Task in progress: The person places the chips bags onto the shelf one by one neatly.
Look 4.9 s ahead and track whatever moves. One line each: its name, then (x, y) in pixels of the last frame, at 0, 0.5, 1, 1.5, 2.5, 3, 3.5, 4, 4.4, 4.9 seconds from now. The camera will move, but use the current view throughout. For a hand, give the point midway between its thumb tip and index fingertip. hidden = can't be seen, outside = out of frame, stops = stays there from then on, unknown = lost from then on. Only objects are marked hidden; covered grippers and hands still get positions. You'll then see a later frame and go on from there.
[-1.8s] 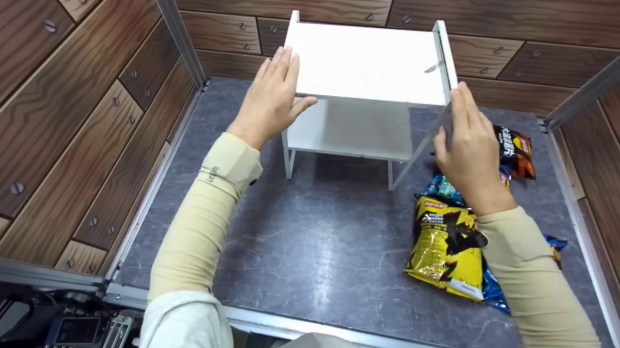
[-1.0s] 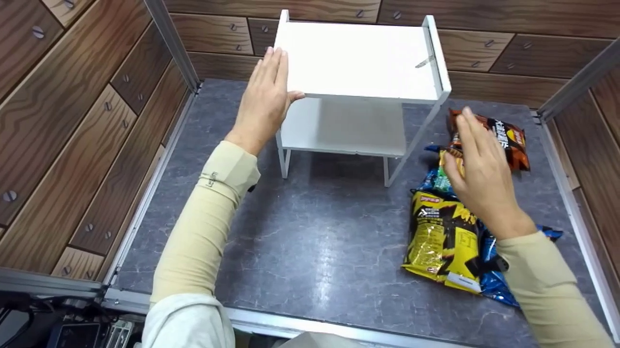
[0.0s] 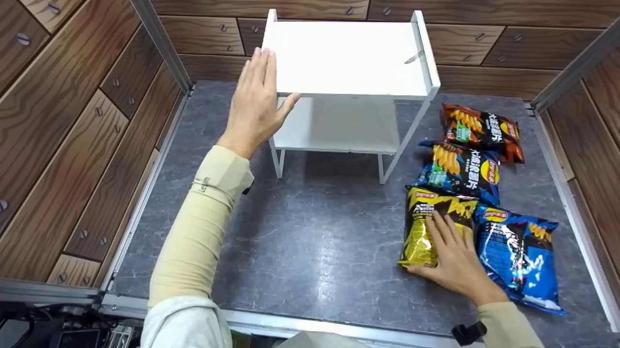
yellow and black chips bag: (439, 233) (438, 231) (439, 228) (437, 223) (434, 221) (428, 223) stops
right hand: (422, 243) (424, 247) (428, 243) (447, 228) (467, 232) (458, 235) (417, 244) (419, 250) (424, 246) (431, 243)

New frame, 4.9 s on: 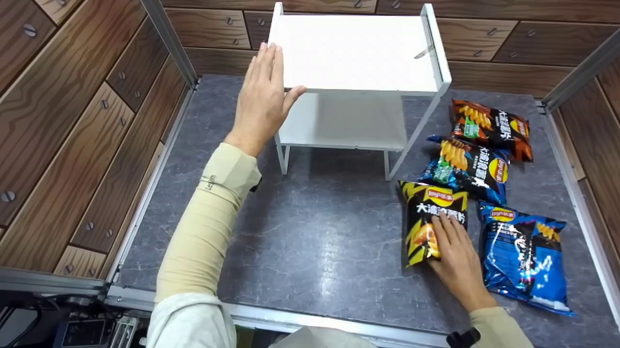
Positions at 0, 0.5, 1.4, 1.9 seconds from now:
yellow and black chips bag: (434, 224) (434, 217) (467, 187) (496, 159)
right hand: (436, 241) (442, 233) (474, 206) (505, 184)

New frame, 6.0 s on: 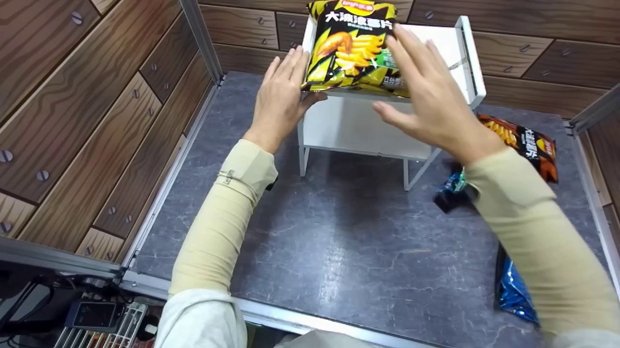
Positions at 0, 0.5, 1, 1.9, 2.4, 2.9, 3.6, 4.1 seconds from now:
blue and black chips bag: (518, 285) (518, 285) (518, 285) (518, 285) (518, 285) (553, 278) (540, 265) (528, 243)

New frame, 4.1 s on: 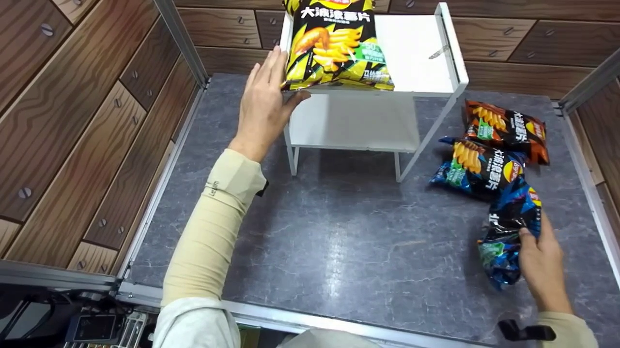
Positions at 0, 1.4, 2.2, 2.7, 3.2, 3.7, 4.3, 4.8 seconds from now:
blue and black chips bag: (511, 232) (472, 240) (472, 240) (473, 240) (477, 237) (483, 234) (493, 212) (513, 161)
right hand: (534, 218) (517, 235) (459, 243) (455, 251) (466, 248) (486, 245) (509, 227) (535, 175)

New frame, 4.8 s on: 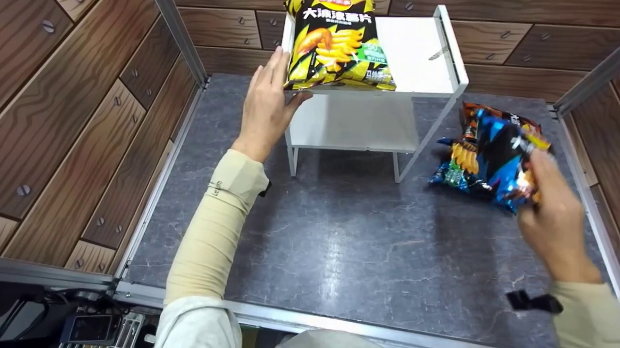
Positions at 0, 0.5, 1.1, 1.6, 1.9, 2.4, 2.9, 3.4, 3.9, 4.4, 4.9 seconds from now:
blue and black chips bag: (511, 160) (537, 89) (484, 32) (438, 21) (423, 30) (427, 39) (432, 34) (433, 37) stops
right hand: (532, 175) (552, 105) (502, 49) (450, 31) (430, 41) (422, 61) (423, 68) (427, 67) (486, 45) (524, 78) (513, 130)

